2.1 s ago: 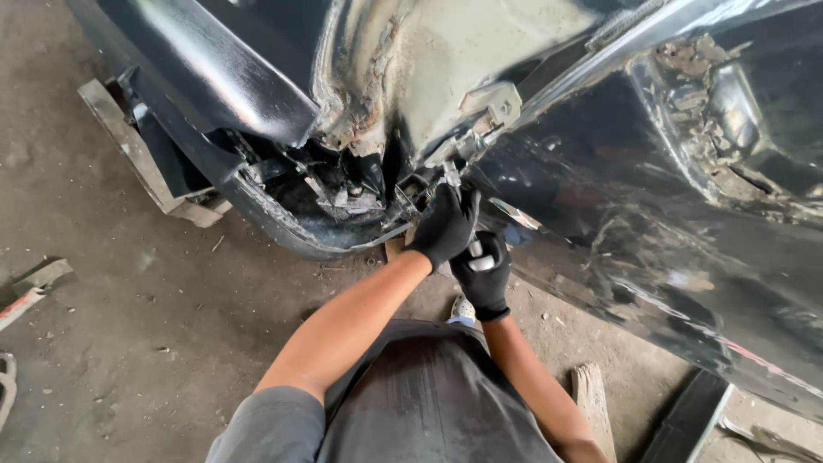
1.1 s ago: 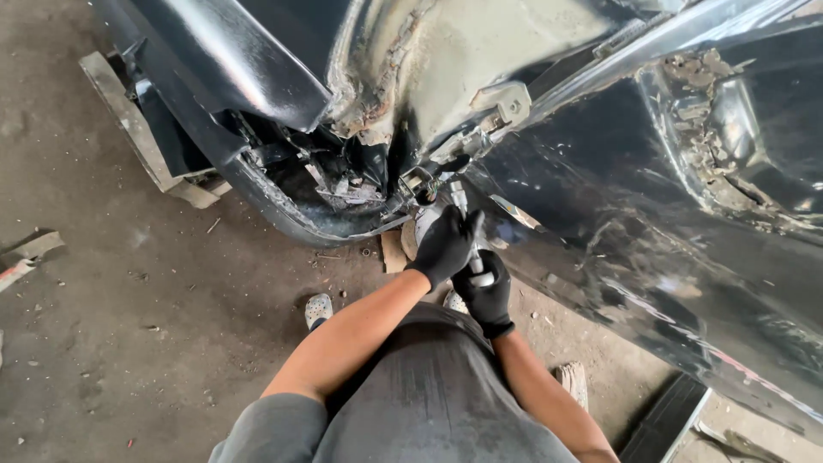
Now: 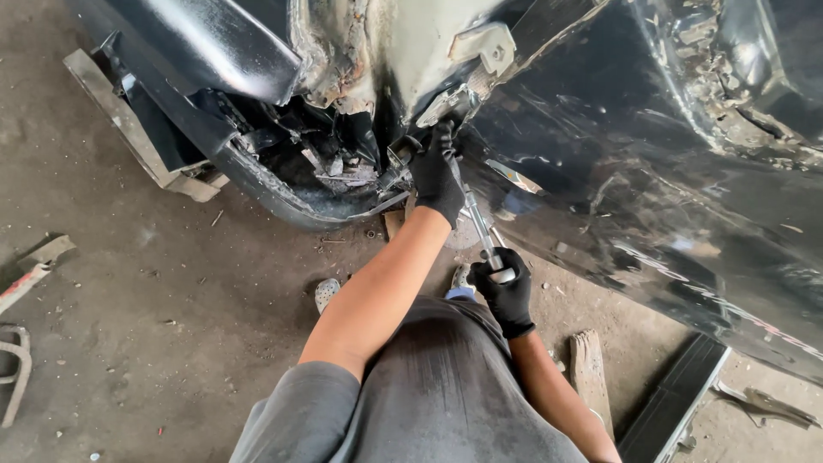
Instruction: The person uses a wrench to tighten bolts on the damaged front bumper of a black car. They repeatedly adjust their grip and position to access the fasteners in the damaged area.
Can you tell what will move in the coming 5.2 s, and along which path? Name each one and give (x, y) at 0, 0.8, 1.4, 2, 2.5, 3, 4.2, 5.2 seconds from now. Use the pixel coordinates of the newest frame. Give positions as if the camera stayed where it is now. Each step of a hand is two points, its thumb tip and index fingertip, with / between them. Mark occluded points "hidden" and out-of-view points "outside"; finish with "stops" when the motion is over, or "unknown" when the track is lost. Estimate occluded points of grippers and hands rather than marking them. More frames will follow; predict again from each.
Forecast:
chrome ratchet wrench with socket extension: (481, 228) (478, 231) (478, 232) (478, 230) (477, 233) (477, 233) (454, 231) (435, 236)
left hand: (442, 123)/(441, 127) (440, 131)/(439, 122) (432, 125)/(442, 117) (445, 128)/(446, 121) (450, 122)/(446, 123) (444, 122)/(446, 125) (452, 205)/(461, 221) (430, 205)/(444, 229)
right hand: (475, 268)/(484, 257) (471, 271)/(481, 256) (470, 272)/(481, 257) (470, 271)/(481, 256) (471, 272)/(482, 256) (470, 272)/(481, 256) (449, 264)/(461, 239) (449, 279)/(442, 251)

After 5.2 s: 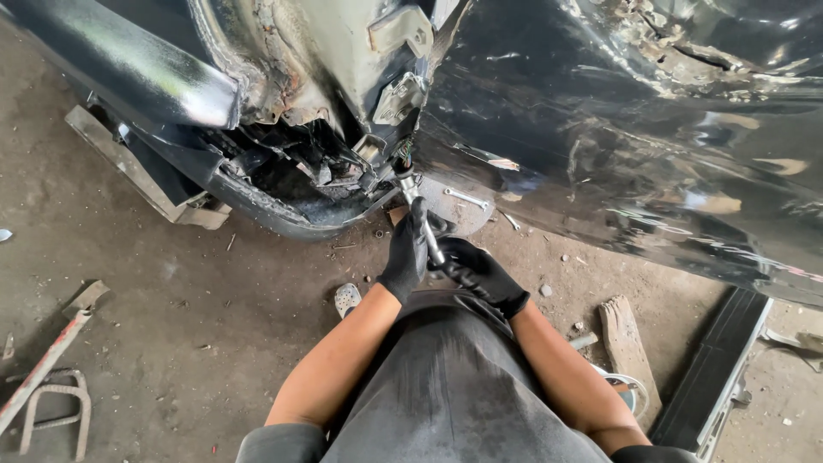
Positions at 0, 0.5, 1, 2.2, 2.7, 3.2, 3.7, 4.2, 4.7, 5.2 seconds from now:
chrome ratchet wrench with socket extension: (427, 231) (445, 237) (440, 234) (454, 201) (465, 195) (460, 172) (458, 189) (457, 185) (466, 173) (468, 175)
left hand: (417, 201)/(436, 222) (438, 210)/(456, 213) (434, 196)/(448, 197) (433, 144)/(442, 152) (433, 131)/(448, 143) (463, 234)/(468, 207) (477, 227)/(481, 227) (473, 236)/(472, 236) (490, 221)/(492, 214) (486, 236)/(479, 229)
right hand: (446, 273)/(436, 245) (443, 288)/(439, 248) (443, 284)/(445, 262) (449, 229)/(462, 210) (459, 222)/(458, 195) (448, 219)/(467, 190) (450, 208)/(454, 173) (455, 206)/(458, 172) (465, 201)/(463, 161) (467, 194)/(470, 166)

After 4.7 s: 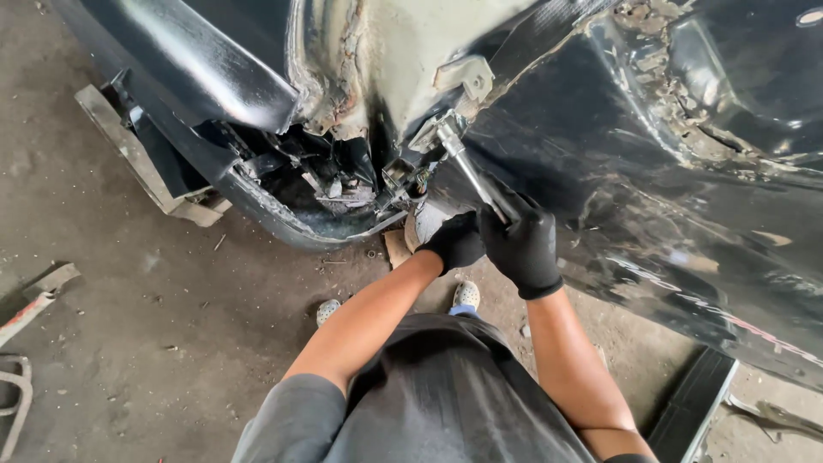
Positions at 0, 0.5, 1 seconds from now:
left hand: (489, 237)/(492, 231) (486, 250)/(479, 243) (469, 258)/(462, 258)

